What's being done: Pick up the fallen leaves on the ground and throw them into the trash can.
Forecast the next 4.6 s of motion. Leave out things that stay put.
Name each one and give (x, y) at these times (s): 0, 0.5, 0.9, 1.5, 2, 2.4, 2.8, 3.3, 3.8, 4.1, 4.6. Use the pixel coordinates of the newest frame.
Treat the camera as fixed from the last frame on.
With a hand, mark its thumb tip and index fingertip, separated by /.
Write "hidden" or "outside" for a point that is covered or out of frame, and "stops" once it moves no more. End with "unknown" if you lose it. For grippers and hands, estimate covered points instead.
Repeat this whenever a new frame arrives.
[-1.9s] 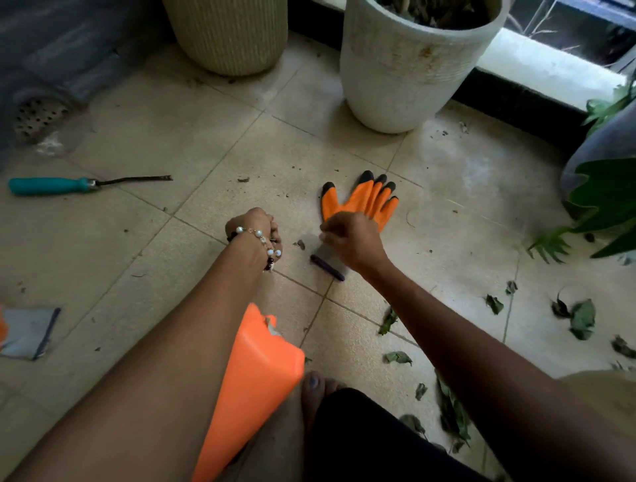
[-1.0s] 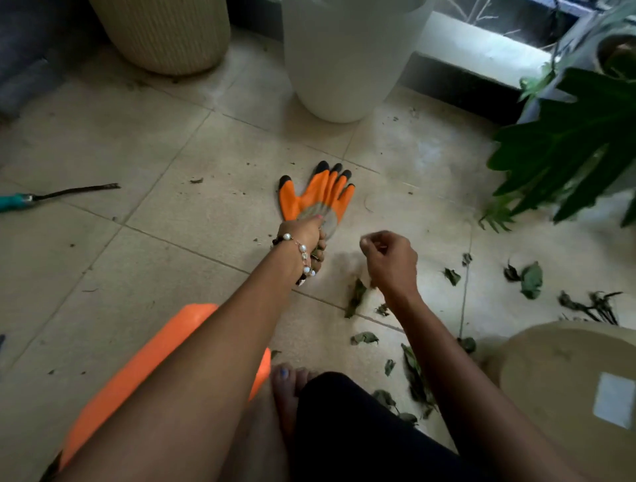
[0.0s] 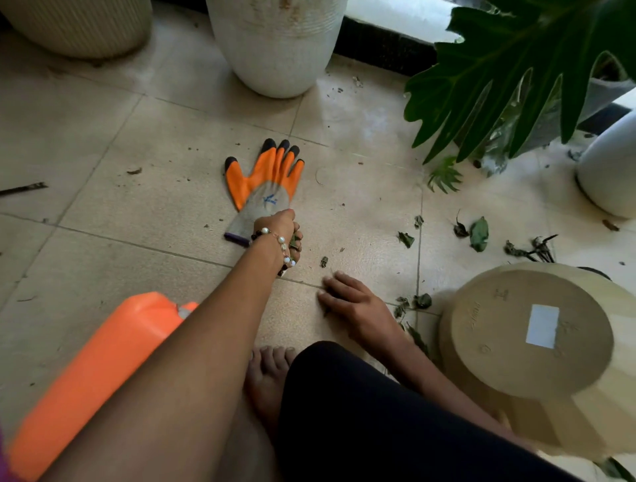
handful of fallen leaves: (295, 245) (292, 243) (296, 248) (295, 247) (288, 248) (313, 254) (310, 251) (274, 163) hidden hidden hidden
left hand: (295, 217)/(297, 227) (291, 217)/(293, 226) (293, 225)/(298, 235) (284, 211)/(296, 218) (287, 223)/(285, 227) (316, 226)/(315, 233) (309, 225)/(310, 230) (244, 126)/(269, 125) unknown
right hand: (334, 315)/(320, 290) (324, 269)/(319, 261) (342, 244)/(342, 238) (297, 225)/(287, 214) (321, 273)/(316, 272) (391, 237)/(393, 234) (366, 246)/(359, 237) (296, 175)/(283, 149) unknown

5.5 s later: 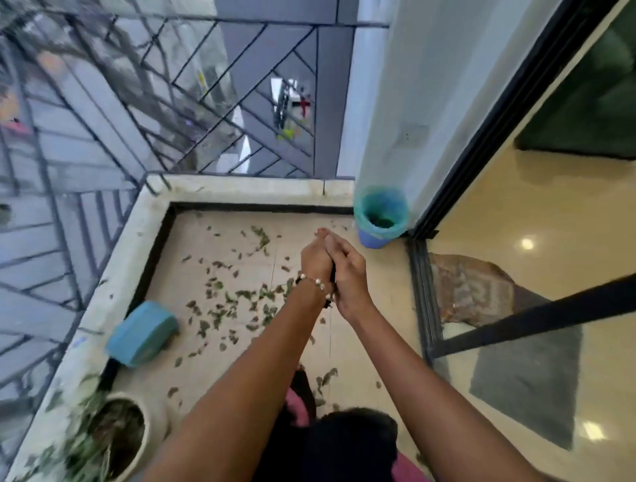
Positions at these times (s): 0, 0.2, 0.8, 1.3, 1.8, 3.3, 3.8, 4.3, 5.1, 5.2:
handful of fallen leaves: hidden hidden (402, 156) (383, 195) (390, 183) hidden hidden hidden hidden hidden
right hand: (323, 235)/(317, 240) (343, 168)/(333, 181) (391, 151)/(394, 147) (389, 189)/(390, 191) (394, 196)/(394, 193) outside outside outside outside outside

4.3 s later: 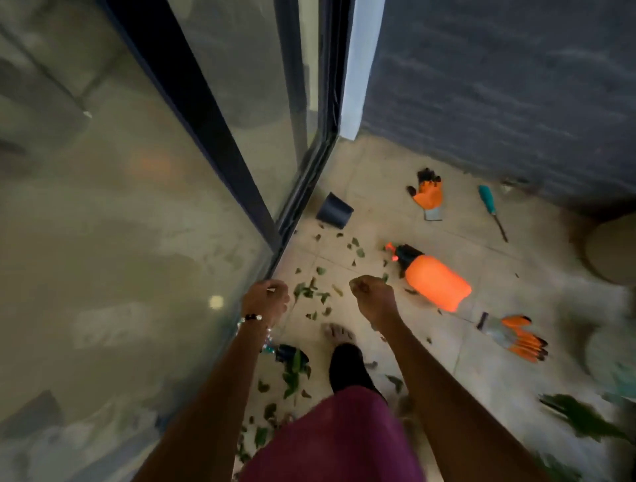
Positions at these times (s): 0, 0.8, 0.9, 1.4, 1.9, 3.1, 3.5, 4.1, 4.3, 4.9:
handful of fallen leaves: hidden hidden hidden (324, 249) hidden (357, 275) (356, 270) (354, 267) (351, 266) (353, 272)
left hand: (284, 289)/(286, 289) (297, 246)/(301, 241) (297, 245)/(302, 240) (308, 243)/(319, 250) (314, 249)/(317, 253) (357, 261)/(363, 267) (356, 260)/(359, 267) (355, 256)/(357, 264) (352, 256)/(355, 263) (353, 261)/(355, 269)
right hand: (354, 286)/(350, 288) (317, 234)/(319, 215) (313, 237)/(317, 217) (321, 249)/(318, 245) (344, 248)/(337, 234) (365, 273)/(357, 265) (405, 279)/(404, 271) (381, 259)/(392, 243) (377, 263)/(377, 250) (374, 290)/(371, 277)

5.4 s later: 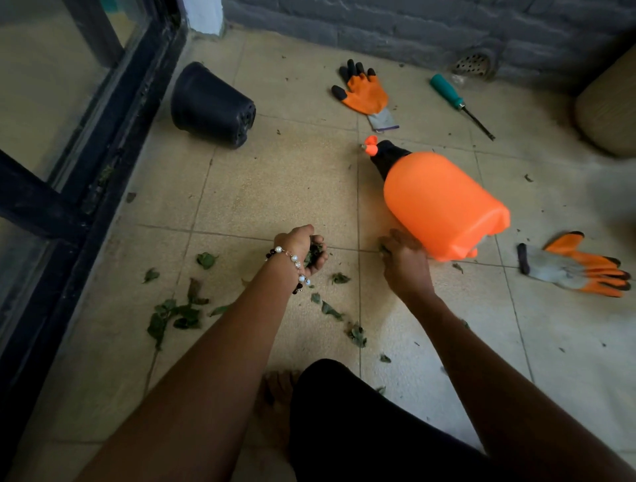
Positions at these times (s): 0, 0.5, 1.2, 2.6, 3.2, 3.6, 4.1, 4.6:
handful of fallen leaves: (314, 252) (308, 251) (262, 239) (218, 280) (111, 316) (110, 323) (163, 296) (219, 282)
left hand: (311, 230)/(319, 242) (303, 228)/(313, 241) (252, 209)/(271, 223) (204, 232)/(233, 250) (97, 294)/(93, 307) (98, 302)/(96, 312) (154, 271)/(157, 283) (192, 229)/(231, 252)
right hand: (389, 255)/(383, 245) (327, 307)/(323, 279) (287, 226)/(266, 210) (220, 265)/(202, 266) (173, 278)/(161, 253) (181, 338)/(158, 336) (252, 304)/(235, 307) (216, 269)/(198, 271)

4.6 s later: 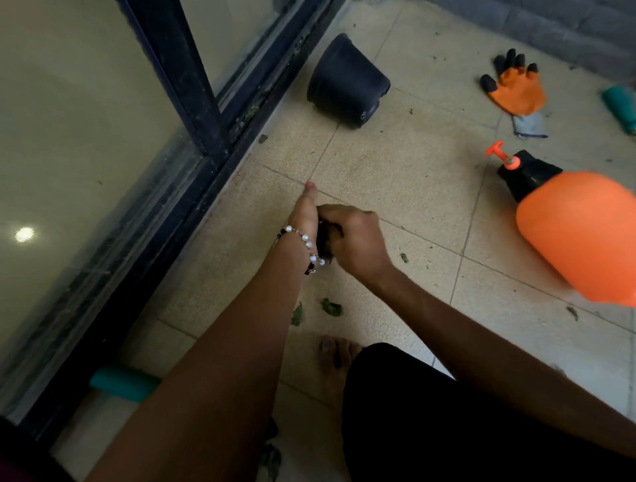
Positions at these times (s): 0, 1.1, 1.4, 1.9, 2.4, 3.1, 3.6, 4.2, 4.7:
handful of fallen leaves: (324, 240) (264, 239) (270, 236) (258, 236) (291, 239) (352, 234) (351, 236) (388, 262) (416, 286)
left hand: (314, 182)/(339, 215) (260, 214)/(257, 227) (267, 214)/(265, 228) (256, 213)/(254, 227) (295, 214)/(295, 229) (354, 219)/(358, 226) (355, 216)/(355, 226) (393, 241)/(395, 253) (423, 263)/(426, 277)
right hand: (330, 226)/(312, 222) (306, 269)/(296, 268) (330, 311)/(317, 294) (289, 322)/(269, 312) (341, 249)/(337, 242) (387, 218)/(379, 192) (409, 287)/(379, 262) (427, 347)/(408, 307) (475, 319)/(468, 310)

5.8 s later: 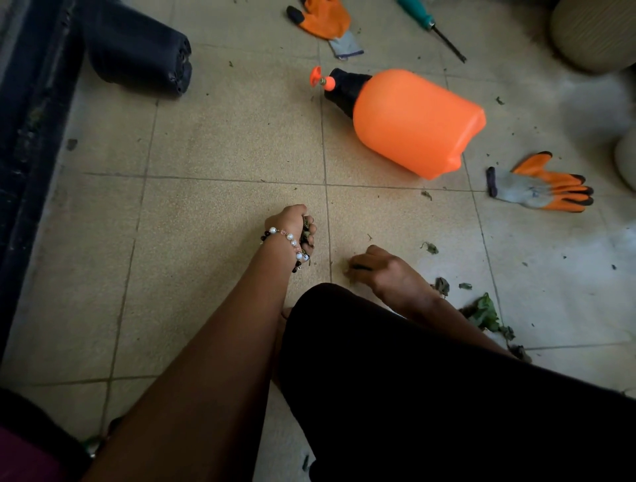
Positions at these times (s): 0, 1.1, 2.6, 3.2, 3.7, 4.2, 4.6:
handful of fallen leaves: (306, 232) (336, 224) hidden hidden hidden hidden hidden
left hand: (306, 213)/(309, 222) (334, 202)/(336, 211) unknown
right hand: (359, 272)/(349, 272) (386, 272)/(369, 255) unknown

